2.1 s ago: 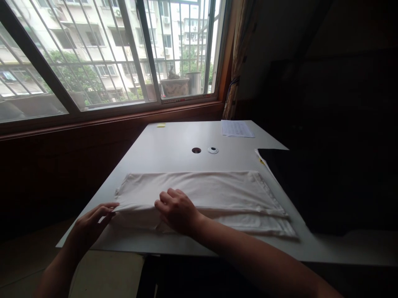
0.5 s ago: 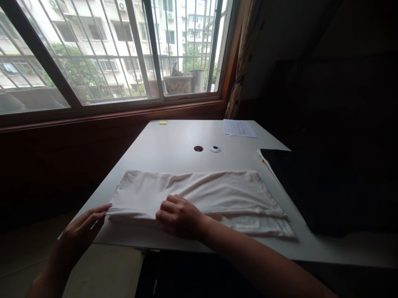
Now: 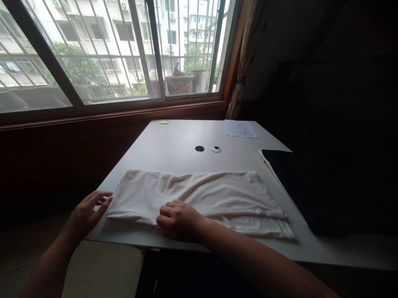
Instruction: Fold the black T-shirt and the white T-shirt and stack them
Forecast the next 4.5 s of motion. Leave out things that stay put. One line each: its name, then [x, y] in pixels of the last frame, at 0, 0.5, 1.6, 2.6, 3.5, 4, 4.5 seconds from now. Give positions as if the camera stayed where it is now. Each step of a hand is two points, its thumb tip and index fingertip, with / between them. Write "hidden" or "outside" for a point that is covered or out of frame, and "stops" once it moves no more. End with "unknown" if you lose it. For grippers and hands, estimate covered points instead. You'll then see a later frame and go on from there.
left hand: [111, 202]/[112, 197] [136, 171]/[132, 166] [138, 224]/[142, 214] [117, 214]/[120, 211] [142, 225]/[150, 216] [140, 205]/[144, 203] [148, 174]/[146, 172]
right hand: [160, 229]/[165, 225] [194, 176]/[193, 170] [259, 214]/[254, 210] [288, 219]/[287, 217] [293, 241]/[289, 238] [286, 211]/[285, 214] [253, 179]/[252, 175]

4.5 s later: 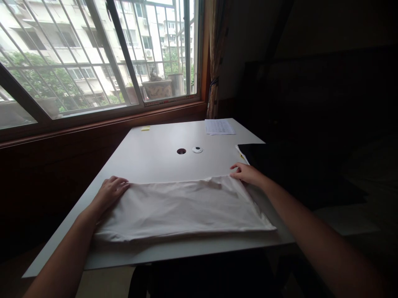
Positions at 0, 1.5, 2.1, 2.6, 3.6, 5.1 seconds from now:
left hand: [128, 185]/[127, 184] [114, 194]/[112, 197] [118, 187]/[118, 188] [146, 185]/[150, 176] [127, 192]/[129, 183] [114, 232]/[117, 233]
right hand: [232, 174]/[231, 170] [224, 182]/[223, 186] [222, 173]/[222, 176] [207, 177]/[201, 172] unknown

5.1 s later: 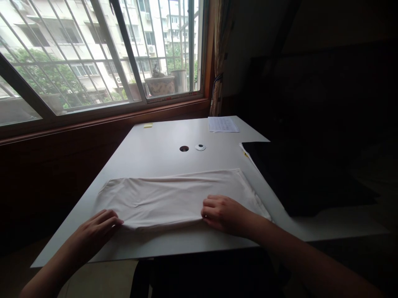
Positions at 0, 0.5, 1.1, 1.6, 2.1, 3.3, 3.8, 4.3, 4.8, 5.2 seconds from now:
left hand: [117, 227]/[120, 228] [114, 231]/[117, 233] [137, 204]/[141, 192] [119, 184]/[117, 177] unknown
right hand: [206, 217]/[209, 221] [207, 217]/[212, 222] [199, 205]/[195, 204] [197, 189]/[194, 175] [219, 173]/[217, 167] [213, 186]/[206, 175] [217, 181]/[213, 170] [222, 176]/[221, 167] stops

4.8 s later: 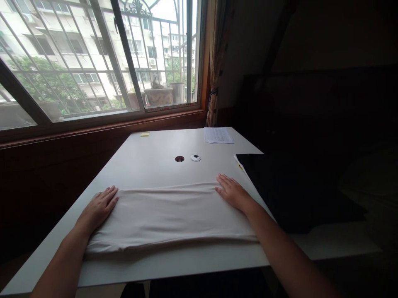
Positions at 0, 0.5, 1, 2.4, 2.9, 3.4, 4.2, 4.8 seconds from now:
white T-shirt: [172, 215] [172, 215] [172, 215] [172, 215] [171, 216] [167, 213] [191, 217] [190, 217]
left hand: [116, 199]/[117, 189] [116, 199]/[118, 189] [115, 199]/[117, 189] [84, 223]/[73, 216] [96, 203]/[90, 192] [89, 199]/[78, 192] [226, 242]/[243, 215] [207, 241]/[216, 239]
right hand: [216, 188]/[216, 179] [217, 188]/[216, 178] [217, 187]/[216, 178] [224, 187]/[221, 177] [226, 184]/[221, 175] [227, 178]/[220, 172] unknown

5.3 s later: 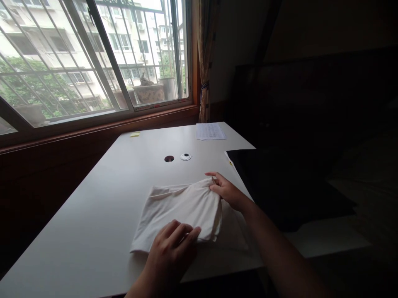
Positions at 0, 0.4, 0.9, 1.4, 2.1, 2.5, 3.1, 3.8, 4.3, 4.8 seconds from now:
white T-shirt: [182, 216] [189, 210] [192, 212] [175, 206] [170, 203] [172, 198] [175, 198] [182, 204] stops
left hand: [189, 237]/[202, 230] [206, 230]/[215, 223] [208, 245]/[208, 214] [135, 221]/[154, 212] [178, 225]/[185, 220] [171, 209]/[177, 206] [177, 208]/[183, 205] [207, 233]/[208, 232] [160, 180]/[160, 176] [156, 176]/[155, 178]
right hand: [211, 187]/[205, 175] [215, 179]/[211, 169] [217, 185]/[214, 177] [198, 187]/[197, 177] [195, 187]/[196, 174] [197, 182]/[198, 169] [202, 178]/[204, 166] [212, 186]/[212, 174] [209, 188]/[209, 174] [210, 188]/[209, 175]

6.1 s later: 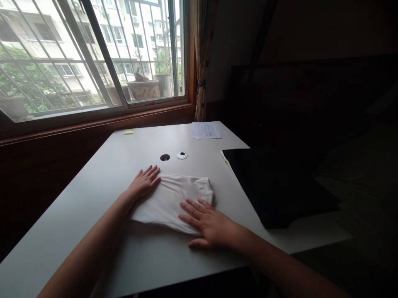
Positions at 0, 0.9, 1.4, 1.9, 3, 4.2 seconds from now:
white T-shirt: [174, 201] [171, 201] [175, 201] [191, 215] [177, 204] [176, 200]
left hand: [160, 179]/[161, 170] [195, 230]/[196, 227] [183, 209]/[188, 206] [160, 184]/[168, 179] [152, 173]/[151, 168] [147, 164]/[147, 164]
right hand: [189, 250]/[178, 216] [229, 213]/[221, 211] [225, 209]/[222, 196] [229, 197]/[220, 182] [193, 171]/[193, 163] [184, 157]/[185, 156]

